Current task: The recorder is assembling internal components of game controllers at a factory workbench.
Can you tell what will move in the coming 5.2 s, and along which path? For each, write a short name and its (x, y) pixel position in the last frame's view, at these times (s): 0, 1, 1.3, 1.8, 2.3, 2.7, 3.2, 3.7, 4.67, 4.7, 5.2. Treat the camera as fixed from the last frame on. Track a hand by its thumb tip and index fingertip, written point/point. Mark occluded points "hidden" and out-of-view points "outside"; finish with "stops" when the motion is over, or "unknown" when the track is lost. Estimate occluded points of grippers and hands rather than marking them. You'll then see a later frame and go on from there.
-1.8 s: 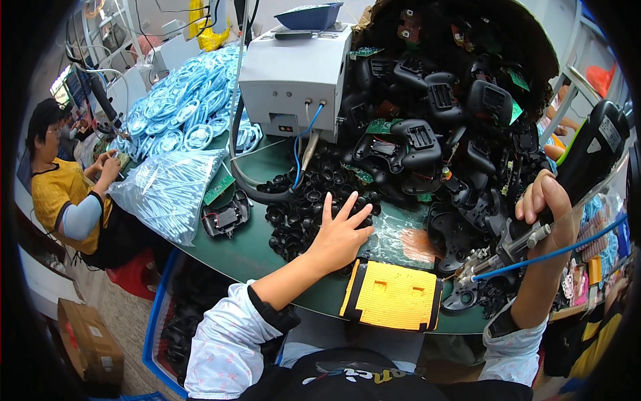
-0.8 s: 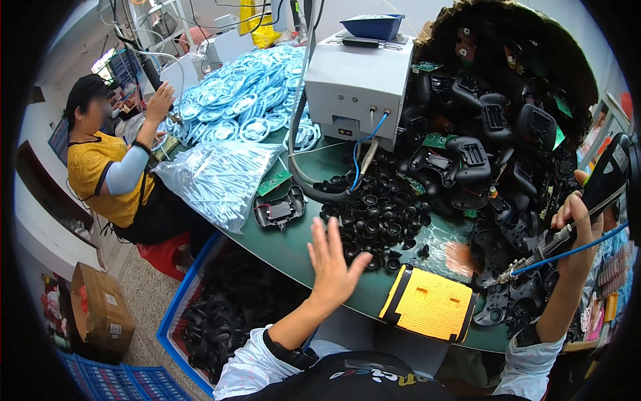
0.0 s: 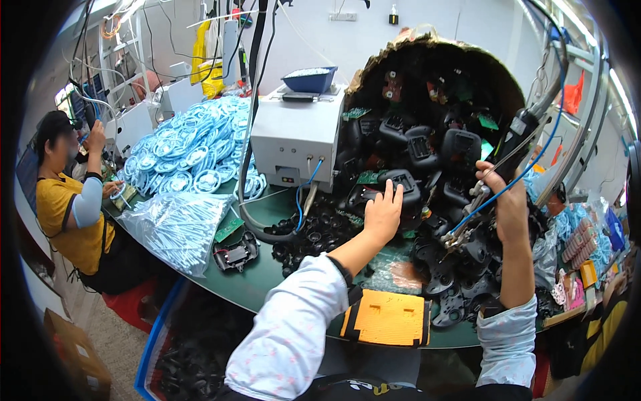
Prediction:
black controller back shell with orange circuit board: (403, 187) (390, 284) (400, 312) (394, 319) (392, 315) (391, 317) (392, 319) (389, 316) (394, 295) (395, 292) (405, 296)
left hand: (396, 220)/(399, 189) (361, 273)/(366, 273) (377, 303)/(375, 295) (369, 317)/(355, 309) (380, 306)/(368, 303) (379, 309)/(371, 305) (369, 319)/(367, 304) (365, 332)/(365, 306) (391, 323)/(398, 291) (391, 321)/(397, 289) (375, 322)/(375, 308)
right hand: (491, 173)/(491, 163) (513, 202)/(518, 185) (520, 252)/(525, 230) (466, 311)/(465, 297) (444, 319)/(440, 315) (444, 320)/(441, 316) (444, 323)/(442, 318) (423, 325)/(421, 317) (411, 320)/(409, 304) (408, 319)/(405, 303) (460, 325)/(459, 309)

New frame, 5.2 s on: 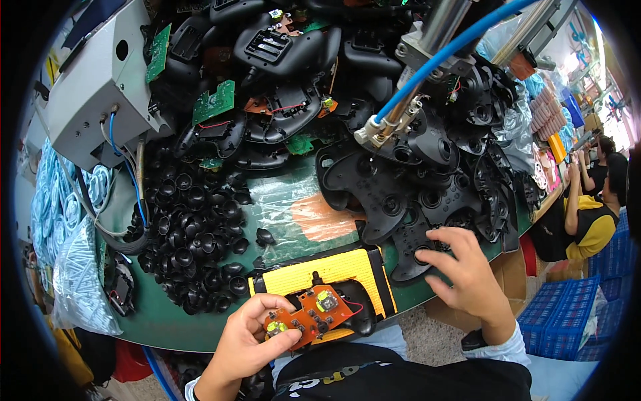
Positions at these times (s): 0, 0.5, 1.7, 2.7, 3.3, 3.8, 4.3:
black controller back shell with orange circuit board: (319, 314) (321, 317) (325, 310) (332, 304) (337, 292) (336, 307) (334, 293)
black controller front shell: (414, 244) (423, 237) (248, 192) stops
left hand: (298, 333)/(289, 305) (306, 336)/(305, 307) (304, 329)/(303, 306) (333, 324)/(324, 296) (346, 313)/(325, 286) (341, 325)/(345, 292) (333, 344)/(303, 263)
right hand: (433, 272)/(426, 253) (472, 251)/(471, 236) (407, 273)/(404, 268) (381, 295)/(380, 289) (366, 302)/(369, 295) (353, 334)/(335, 289) (358, 279)/(347, 243)

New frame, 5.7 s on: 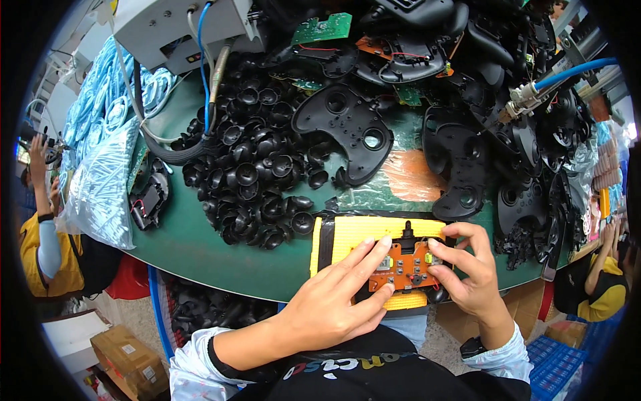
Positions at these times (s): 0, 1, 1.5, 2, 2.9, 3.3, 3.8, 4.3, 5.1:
black thumbstick cap: hidden hidden hidden hidden (341, 287) (352, 274) (373, 271) stops
black thumbstick cap: hidden hidden hidden hidden (451, 253) (428, 265) stops
left hand: (376, 310)/(393, 287) (374, 305)/(395, 283) (373, 308)/(393, 287) (298, 245)/(303, 230) (340, 295)/(331, 283) (354, 286)/(354, 266) (376, 285)/(375, 265) (368, 284)/(380, 264) (361, 299)/(377, 262)
right hand: (431, 271)/(433, 246) (406, 295)/(416, 249) (408, 290)/(411, 276) (361, 201)/(351, 185) (454, 264)/(461, 251) (434, 275)/(439, 266) (435, 280)/(436, 269) (441, 282)/(435, 269) (479, 244)/(474, 230)

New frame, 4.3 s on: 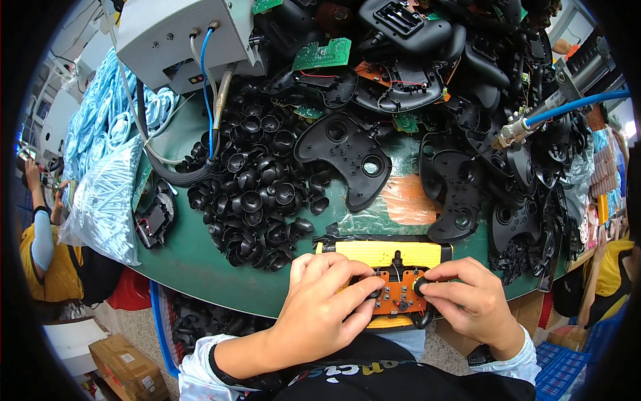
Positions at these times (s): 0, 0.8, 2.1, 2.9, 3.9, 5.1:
black controller back shell with orange circuit board: (397, 292) (395, 292) (396, 301) (393, 310) (388, 300) (393, 272)
black controller front shell: (457, 191) (457, 191) (396, 297) (394, 301) (387, 312) (393, 286)
left hand: (367, 303)/(379, 284) (360, 316)/(376, 283) (376, 330)/(371, 263) (391, 328)/(384, 281) (384, 332)/(363, 274) (369, 314)/(401, 292)
right hand: (436, 300)/(430, 288) (473, 263)/(468, 251) (411, 322)/(418, 283) (399, 328)/(415, 304) (413, 323)/(404, 280) (410, 309)/(418, 295)

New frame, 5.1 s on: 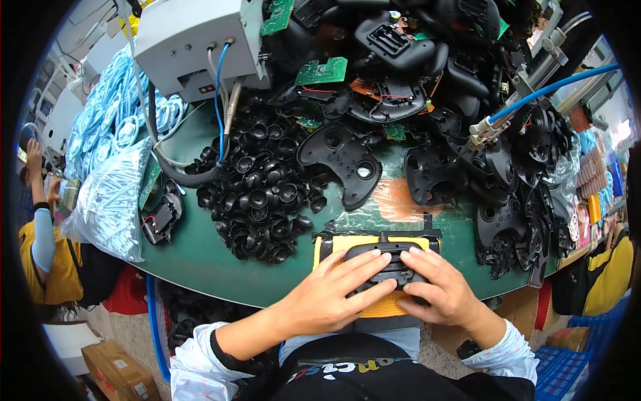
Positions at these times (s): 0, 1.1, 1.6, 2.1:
pneumatic screwdriver with blue hose: (546, 60) (546, 60) (601, 158) (529, 327)
left hand: (364, 306)/(393, 283) (370, 302)/(378, 290) (383, 299)/(419, 278) (380, 294)/(407, 272)
right hand: (403, 302)/(409, 286) (414, 309)/(423, 290) unknown

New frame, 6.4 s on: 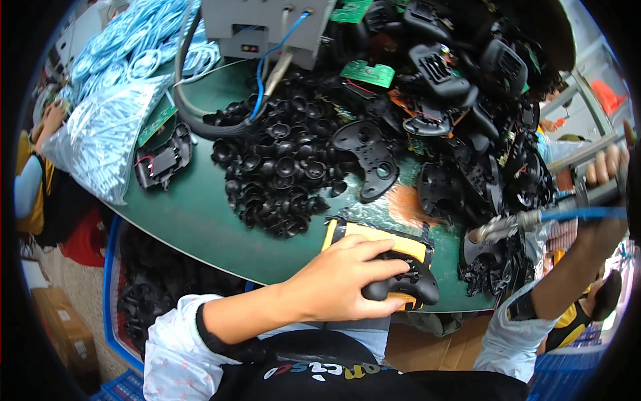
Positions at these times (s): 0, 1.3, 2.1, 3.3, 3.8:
pneumatic screwdriver with blue hose: (591, 190) (557, 104) (571, 138) (574, 182) (570, 172)
black controller back shell with orange circuit board: (401, 279) (294, 310) hidden hidden hidden
black controller front shell: (401, 286) (296, 316) hidden hidden hidden
left hand: (386, 304)/(400, 269) (296, 324)/(319, 284) (411, 223)/(412, 200) (430, 204)/(433, 181) (432, 226)/(434, 213)
right hand: (625, 156)/(606, 126) (437, 323)/(462, 251) (607, 107)/(581, 67) (622, 152)/(613, 90) (615, 141)/(606, 83)

